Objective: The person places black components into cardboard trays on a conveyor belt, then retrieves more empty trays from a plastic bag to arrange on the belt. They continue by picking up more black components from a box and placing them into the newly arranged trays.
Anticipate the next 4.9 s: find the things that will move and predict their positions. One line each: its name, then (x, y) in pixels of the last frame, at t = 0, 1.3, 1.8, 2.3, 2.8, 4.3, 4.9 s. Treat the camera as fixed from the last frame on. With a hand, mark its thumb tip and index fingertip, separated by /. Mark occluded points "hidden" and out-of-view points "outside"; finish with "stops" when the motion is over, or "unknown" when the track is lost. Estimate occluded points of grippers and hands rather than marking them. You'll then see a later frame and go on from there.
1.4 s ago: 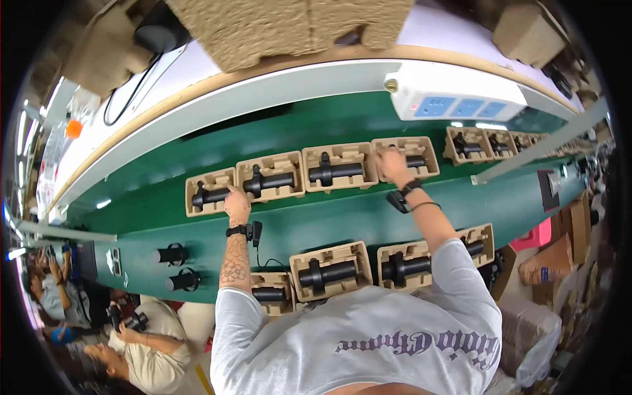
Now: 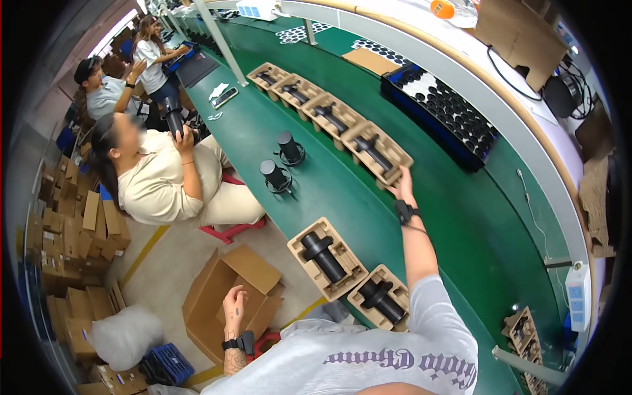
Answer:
cardboard tray with black component: (269, 79) (254, 81) stops
cardboard tray with black component: (296, 96) (282, 97) stops
cardboard tray with black component: (332, 118) (317, 128) stops
cardboard tray with black component: (377, 153) (358, 148) stops
cardboard tray with black component: (328, 258) (328, 258) (328, 258) (328, 258) (330, 266) (335, 260) (347, 258)
cardboard tray with black component: (383, 299) (378, 296) (391, 318) (391, 318) (391, 318) (393, 319) (385, 323)
cardboard tray with black component: hidden (411, 339) (415, 350) (421, 341) (417, 340) (461, 340) (461, 333)
cardboard tray with black component: hidden (451, 373) (449, 378) (449, 378) (449, 375) (477, 375) (468, 376)
left hand: (241, 292)/(243, 287) (358, 279)/(349, 272) (401, 357)/(415, 351) (393, 350)/(412, 361) (342, 261)/(330, 254) (360, 283)/(349, 278) (368, 288)/(361, 280)
right hand: (401, 163)/(394, 166) (437, 354)/(445, 356) (430, 367)/(428, 367) outside (435, 357)/(444, 360) (476, 359)/(476, 361) (475, 355)/(476, 358)

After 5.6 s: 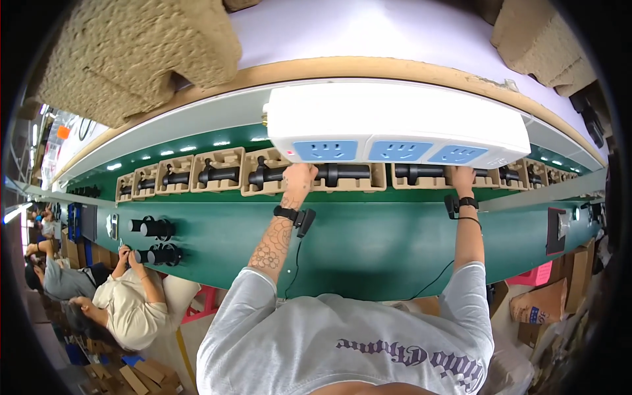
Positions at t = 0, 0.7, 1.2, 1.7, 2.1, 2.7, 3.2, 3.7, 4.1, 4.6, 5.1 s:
cardboard tray with black component: (125, 188) (125, 188) (125, 188) (125, 188) (125, 188) (125, 188) (125, 188) (125, 188) (137, 187) stops
cardboard tray with black component: (217, 172) (217, 172) (217, 172) (238, 165) stops
cardboard tray with black component: (269, 173) (274, 172) (288, 164) (289, 161) (294, 158) (295, 158) stops
cardboard tray with black component: (346, 176) (356, 176) (355, 164) stops
cardboard tray with black component: (420, 175) (419, 176) (421, 167) (421, 160) stops
cardboard tray with black component: (476, 176) (476, 174) (472, 167) (467, 161) stops
left hand: (316, 168)/(306, 169) (326, 163)/(320, 160) (326, 169)/(321, 165) (254, 180)/(255, 170) (258, 180)/(259, 177) (263, 187)/(262, 171) (171, 209)/(175, 205) (150, 178)/(145, 189) (149, 188)/(148, 201) (155, 192)/(152, 196) (154, 193)/(150, 199)
right hand: (452, 164)/(458, 158) (449, 163)/(453, 157) (449, 161)/(451, 162) (330, 190)/(325, 162) (313, 179)/(310, 166) (318, 179)/(313, 162) (257, 220)/(253, 203) (283, 230)/(283, 215) (281, 231)/(283, 215) (279, 233)/(282, 216) (273, 231)/(275, 215)

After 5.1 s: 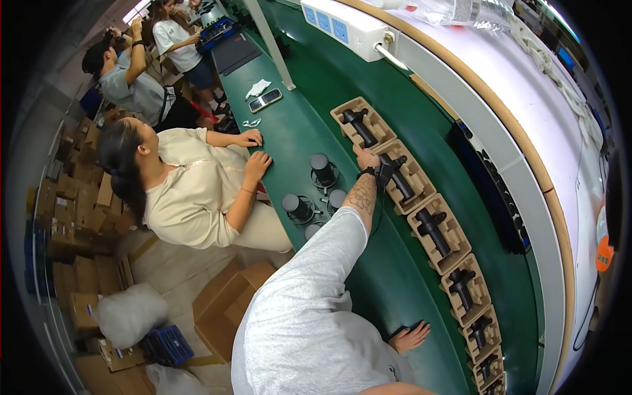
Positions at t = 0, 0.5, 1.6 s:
cardboard tray with black component: (361, 124) (372, 134) (372, 134)
left hand: (366, 149)/(353, 143) (444, 222)/(450, 202) (361, 321)/(375, 300)
right hand: (410, 328)/(425, 321) (411, 324)/(425, 318) (397, 369)/(406, 364)

